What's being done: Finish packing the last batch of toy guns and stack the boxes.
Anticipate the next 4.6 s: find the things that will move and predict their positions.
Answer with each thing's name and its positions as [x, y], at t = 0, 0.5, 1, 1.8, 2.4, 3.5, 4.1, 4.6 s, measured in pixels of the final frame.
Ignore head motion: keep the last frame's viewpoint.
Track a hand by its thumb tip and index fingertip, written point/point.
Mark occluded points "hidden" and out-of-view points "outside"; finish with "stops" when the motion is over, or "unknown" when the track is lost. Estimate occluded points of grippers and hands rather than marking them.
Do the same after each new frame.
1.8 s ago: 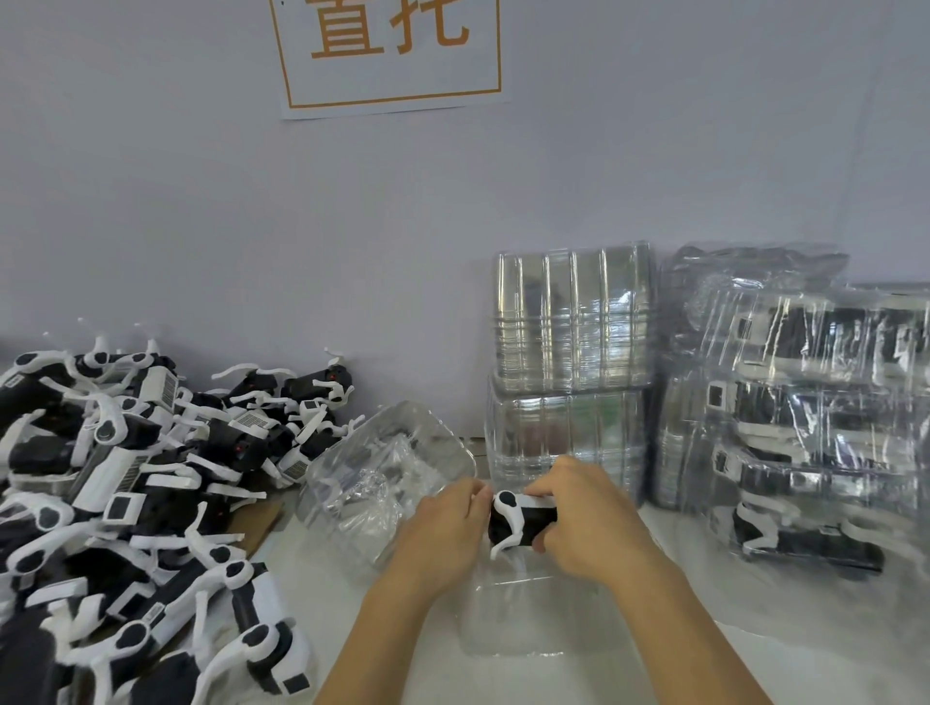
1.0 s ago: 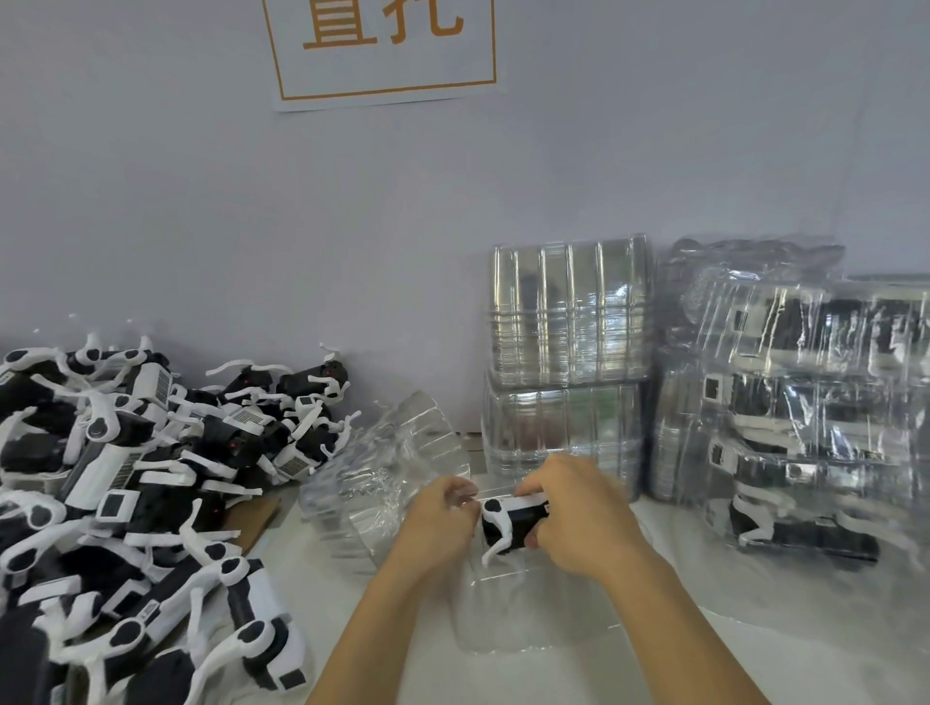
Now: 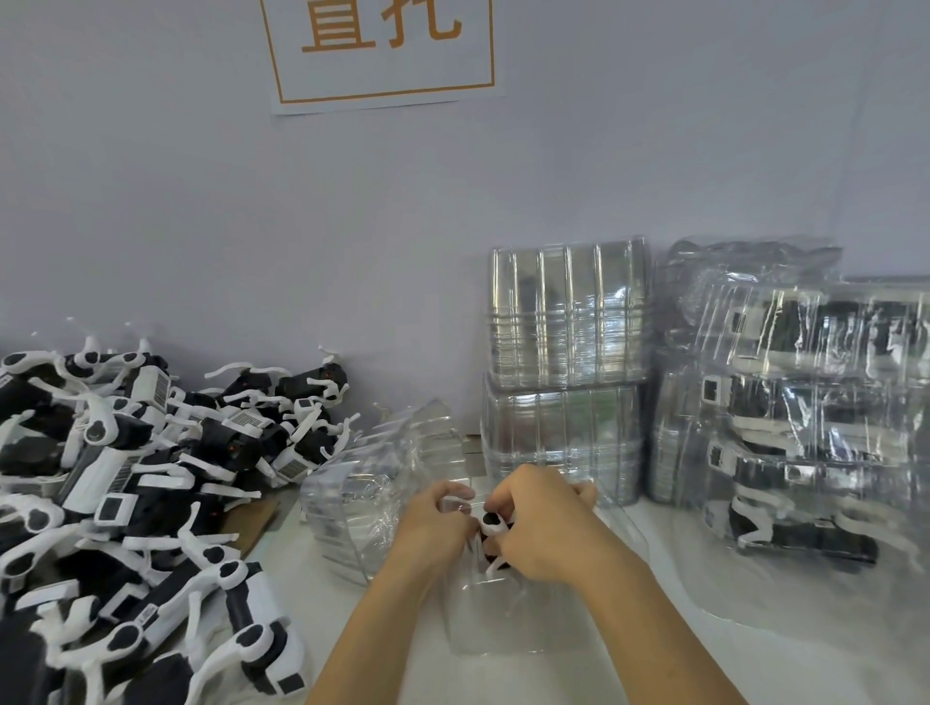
black and white toy robot dog: [506, 532] [510, 537] [534, 531] [534, 531] [535, 536] [535, 531] [534, 534] [532, 527]
clear plastic blister tray: [529, 570] [529, 572] [531, 569] [531, 567] [531, 569] [533, 567] [528, 563] [527, 550]
left hand: [469, 525]/[474, 495] [469, 525]/[476, 495] [471, 523]/[478, 495] [469, 517]/[476, 492] [469, 518]/[476, 492] [582, 559]/[548, 519] [574, 592]/[547, 504] [568, 574]/[549, 492]
right hand: [489, 526]/[490, 531] [476, 517]/[487, 516] [560, 520]/[558, 496] [559, 500]/[562, 520] [564, 512]/[562, 512] [564, 504]/[562, 502] [576, 464]/[564, 469] [591, 429]/[575, 431]

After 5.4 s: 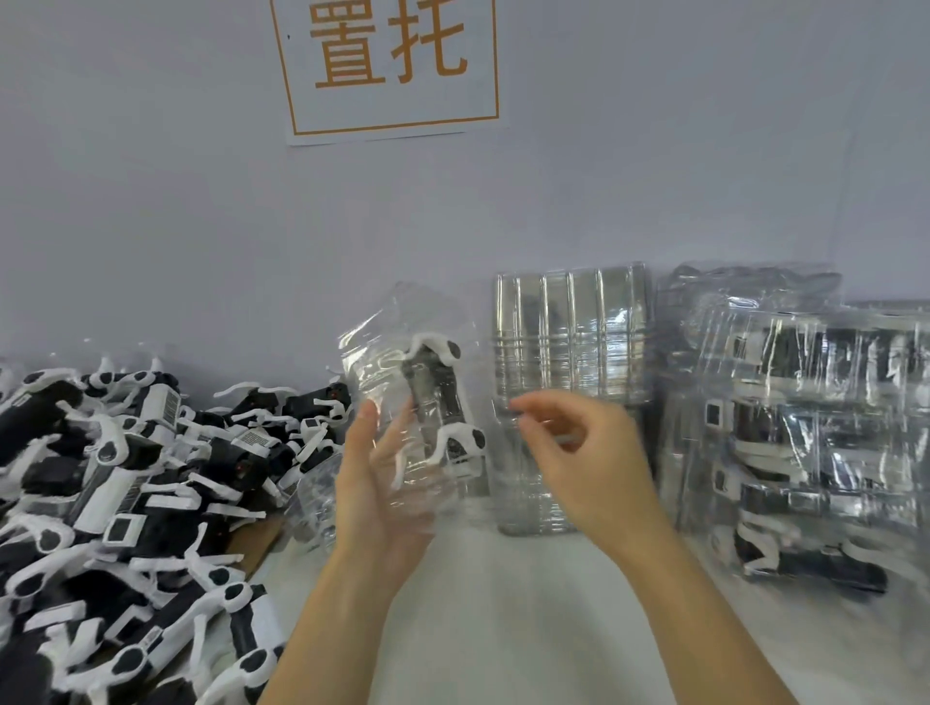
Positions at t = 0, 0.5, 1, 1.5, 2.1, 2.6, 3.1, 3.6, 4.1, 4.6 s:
black and white toy robot dog: [439, 404] [429, 399] [434, 400] [468, 414] [499, 428] [499, 430] [479, 427] [463, 414] [500, 412] [493, 396]
clear plastic blister tray: [413, 404] [410, 408] [415, 409] [444, 417] [475, 438] [474, 438] [456, 433] [489, 421] [526, 423] [518, 410]
left hand: [398, 404]/[431, 398] [373, 405]/[441, 416] [371, 404]/[444, 416] [407, 406]/[455, 411] [440, 417]/[478, 420] [445, 422]/[480, 421] [431, 417]/[463, 422] [482, 420]/[459, 394] [549, 489]/[503, 414] [545, 467]/[475, 403]
right hand: [520, 420]/[508, 404] [464, 457]/[449, 423] [472, 460]/[459, 439] [501, 419]/[488, 426] [517, 384]/[517, 367] [516, 389]/[519, 372] [500, 429]/[500, 358] [485, 375]/[528, 338] [554, 373]/[606, 360] [550, 372]/[600, 351]

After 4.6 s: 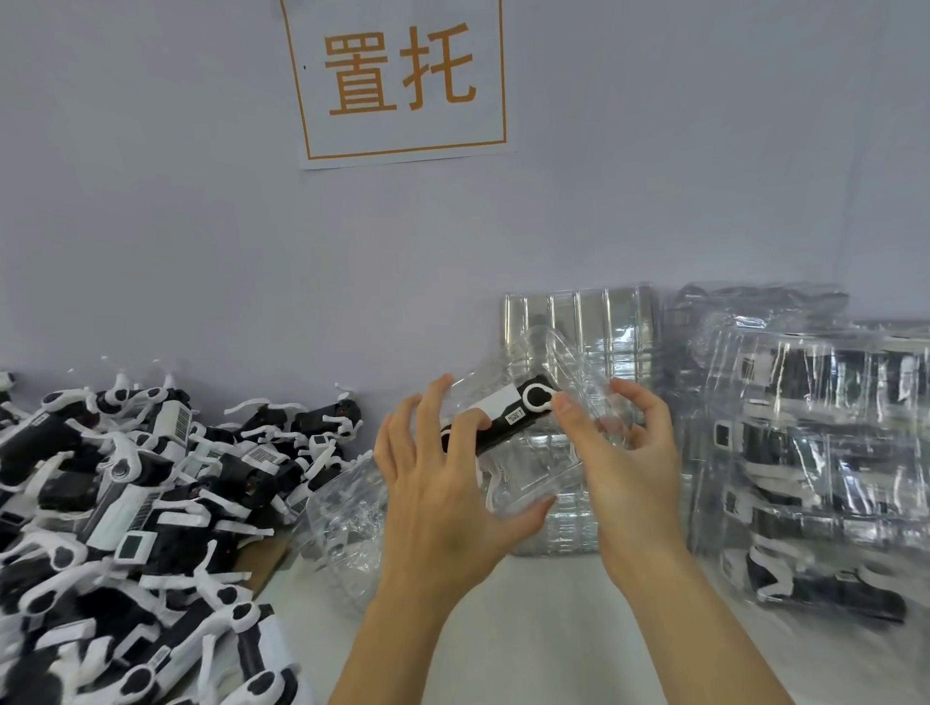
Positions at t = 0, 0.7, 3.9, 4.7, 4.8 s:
black and white toy robot dog: [501, 416] [462, 415] [796, 371] stops
clear plastic blister tray: [526, 430] [474, 434] [800, 385] stops
small stack of nested clear trays: [349, 523] [349, 523] [349, 523] [400, 533] [407, 540]
left hand: [554, 488]/[484, 424] [476, 441]/[442, 418] [658, 381]/[655, 426] [452, 505]/[413, 449] [482, 534]/[446, 458]
right hand: [558, 394]/[608, 373] [589, 385]/[595, 349] [537, 512]/[531, 516] [459, 487]/[440, 503] [456, 477]/[437, 501]

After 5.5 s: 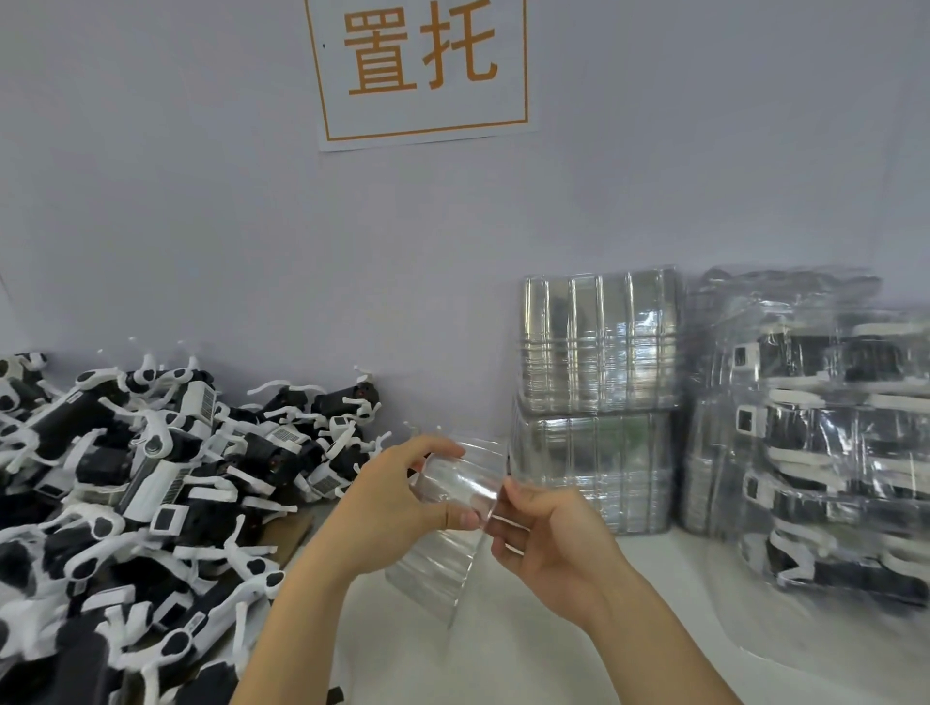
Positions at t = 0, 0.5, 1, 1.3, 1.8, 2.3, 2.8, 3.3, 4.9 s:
small stack of nested clear trays: [448, 526] [449, 524] [453, 528] [409, 505] [376, 341] [462, 449] stops
clear plastic blister tray: hidden hidden hidden [473, 513] [565, 554] [581, 555] [493, 475] [478, 494] [574, 471]
left hand: [485, 518]/[470, 453] [480, 520]/[467, 451] [482, 519]/[470, 461] [433, 475]/[415, 429] [398, 390]/[366, 330] [444, 471]/[461, 488] [418, 408]/[439, 411] [478, 414]/[500, 408] [411, 411]/[416, 421]
right hand: [495, 487]/[483, 489] [486, 490]/[472, 486] [492, 498]/[477, 498] [520, 488]/[514, 495] [627, 471]/[635, 479] [631, 443]/[615, 455] [647, 443]/[628, 424] [487, 431]/[497, 386] [588, 420]/[586, 389]

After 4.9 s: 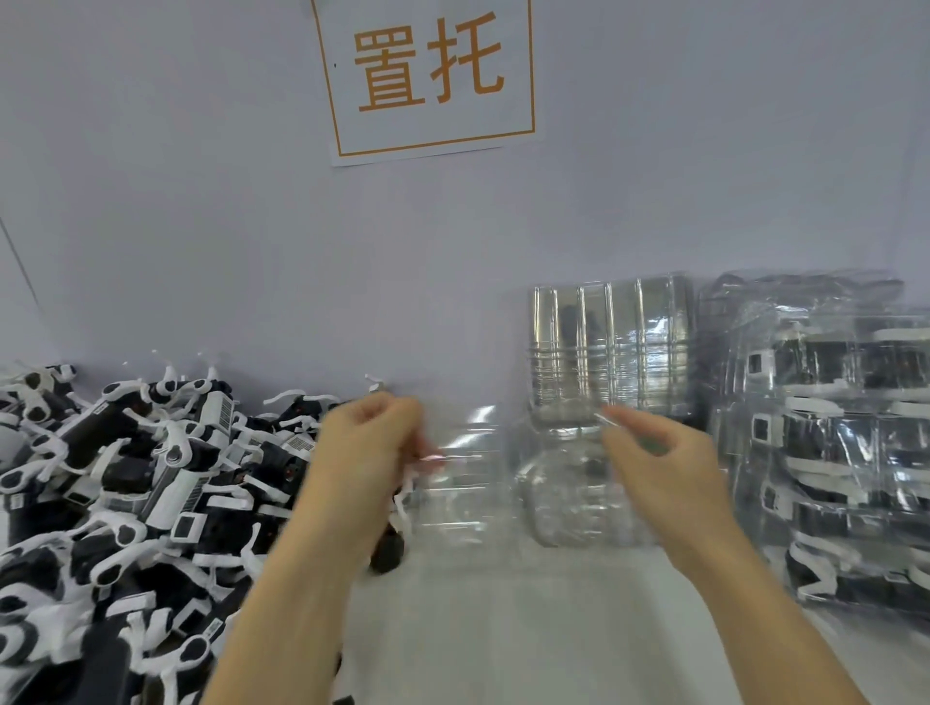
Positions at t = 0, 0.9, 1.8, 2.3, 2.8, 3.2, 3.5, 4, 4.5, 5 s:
clear plastic blister tray: [581, 483] [424, 460] [567, 636] [550, 635] [550, 635] [550, 635] [550, 635] [550, 635] [550, 628] [535, 615]
black and white toy robot dog: [388, 541] [388, 541] [380, 512] [477, 429] [536, 438] [539, 443] [503, 476] [524, 481] [523, 506] [505, 537]
left hand: [420, 422]/[425, 432] [327, 447]/[347, 458] [377, 498]/[377, 497] [483, 458]/[491, 461] [551, 515]/[575, 521] [440, 414]/[440, 395] [453, 459]/[472, 436] [499, 474]/[513, 442] [484, 565]/[498, 545] [484, 558]/[499, 534]
right hand: [597, 430]/[595, 398] [497, 420]/[492, 396] [582, 507]/[599, 509] [557, 441]/[511, 471] [537, 450]/[542, 437] [562, 473]/[557, 439] [537, 504]/[516, 459] [525, 494]/[515, 469] [524, 523]/[512, 500] [513, 547]/[514, 543]

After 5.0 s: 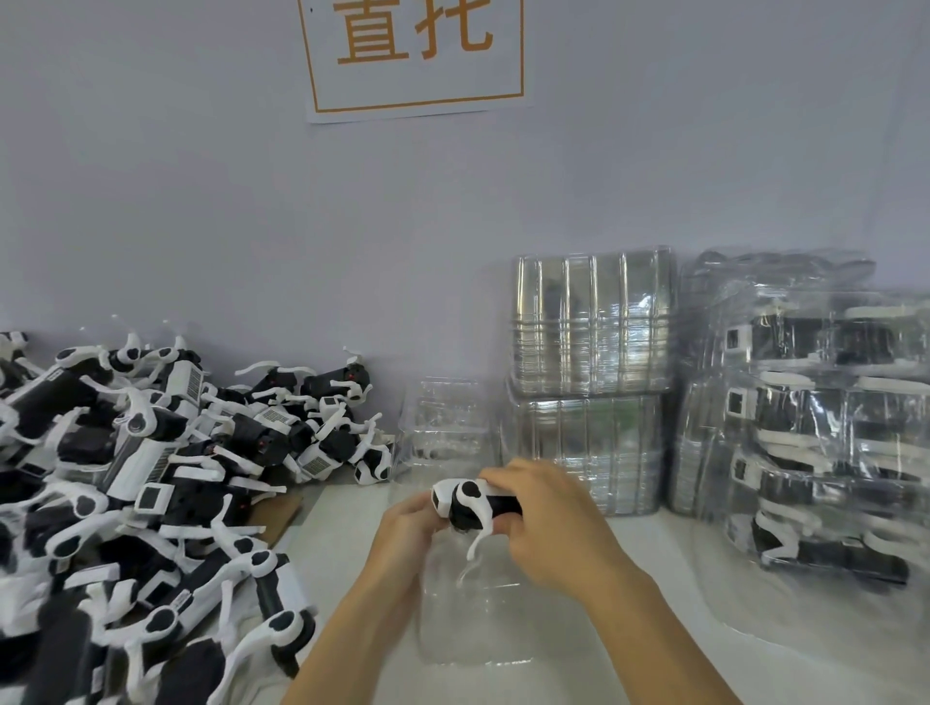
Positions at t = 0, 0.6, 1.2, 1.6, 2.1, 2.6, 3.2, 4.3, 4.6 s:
black and white toy robot dog: [484, 506] [491, 524] [488, 525] [485, 537] [476, 545] [474, 545] [505, 544] stops
left hand: [462, 528]/[478, 504] [445, 482]/[464, 487] [452, 498]/[463, 494] [445, 531]/[453, 501] [441, 538]/[448, 507] [464, 514]/[455, 505] [462, 520]/[455, 507] [467, 506]/[457, 500] [466, 502]/[458, 502]
right hand: [491, 516]/[493, 512] [499, 537]/[503, 540] [491, 537]/[488, 538] [485, 542]/[468, 526] [462, 527]/[459, 524] [445, 561]/[468, 532] [531, 516]/[522, 500] [505, 549]/[521, 528] [501, 562]/[533, 532]

